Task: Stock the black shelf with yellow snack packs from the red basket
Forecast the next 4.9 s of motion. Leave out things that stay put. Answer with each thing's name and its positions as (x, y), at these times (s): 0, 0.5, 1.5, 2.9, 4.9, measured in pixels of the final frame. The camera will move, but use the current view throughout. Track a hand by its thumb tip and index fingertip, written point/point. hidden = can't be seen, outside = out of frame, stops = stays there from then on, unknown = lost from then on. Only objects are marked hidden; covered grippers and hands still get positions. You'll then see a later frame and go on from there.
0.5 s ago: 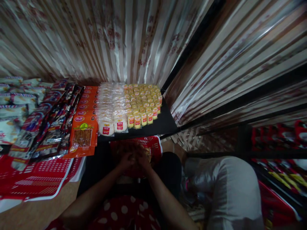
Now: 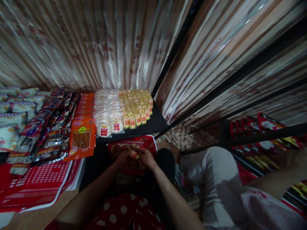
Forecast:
yellow snack pack with red label: hidden (135, 151) (150, 129) (149, 118) (149, 117)

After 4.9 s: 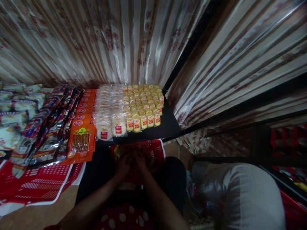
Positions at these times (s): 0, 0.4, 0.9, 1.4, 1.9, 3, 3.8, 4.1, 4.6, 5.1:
yellow snack pack with red label: hidden (138, 158) (141, 157) (143, 154) (152, 147) (165, 112) (163, 114) stops
left hand: (129, 161)/(132, 155) (135, 163)/(139, 156) (135, 156)/(137, 156) (140, 150)/(139, 151) (148, 143)/(150, 144) (164, 127)/(167, 123) (157, 138)/(163, 138) (145, 155)/(149, 156) unknown

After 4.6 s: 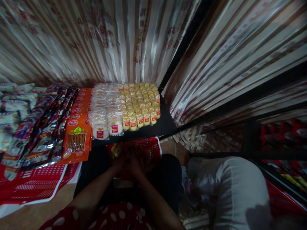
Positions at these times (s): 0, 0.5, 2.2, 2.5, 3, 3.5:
yellow snack pack with red label: hidden hidden (167, 118) (163, 114) (160, 115) (159, 115)

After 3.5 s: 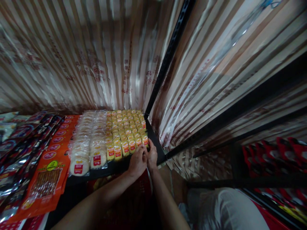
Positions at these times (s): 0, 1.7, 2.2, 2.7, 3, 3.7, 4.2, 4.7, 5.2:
yellow snack pack with red label: hidden hidden hidden (116, 192) (117, 193) (133, 172) (153, 157) (157, 135) (149, 127)

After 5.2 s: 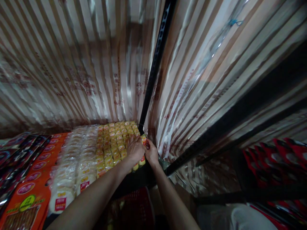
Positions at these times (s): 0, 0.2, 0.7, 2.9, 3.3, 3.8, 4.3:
yellow snack pack with red label: hidden hidden hidden (116, 221) outside (135, 213) (149, 181)
left hand: (142, 144)/(142, 139) (140, 144)/(140, 139) (139, 146)/(142, 140) (116, 222)/(117, 217) (118, 225)/(116, 221) (135, 228)/(128, 220) (142, 197)/(142, 192)
right hand: (143, 145)/(144, 139) (142, 145)/(142, 139) (142, 144)/(141, 141) (115, 221)/(114, 216) outside/(119, 219) (138, 216)/(142, 208) (145, 188)/(150, 177)

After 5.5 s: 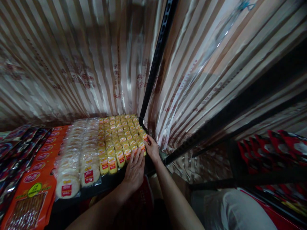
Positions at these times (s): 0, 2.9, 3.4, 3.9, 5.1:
yellow snack pack with red label: hidden hidden outside outside (152, 144)
left hand: (143, 168)/(145, 156) (111, 209)/(112, 202) (112, 219)/(115, 218) (115, 213)/(117, 215) (150, 153)/(150, 148)
right hand: (143, 140)/(145, 135) (115, 217)/(113, 205) outside/(109, 229) outside/(107, 226) (152, 149)/(155, 143)

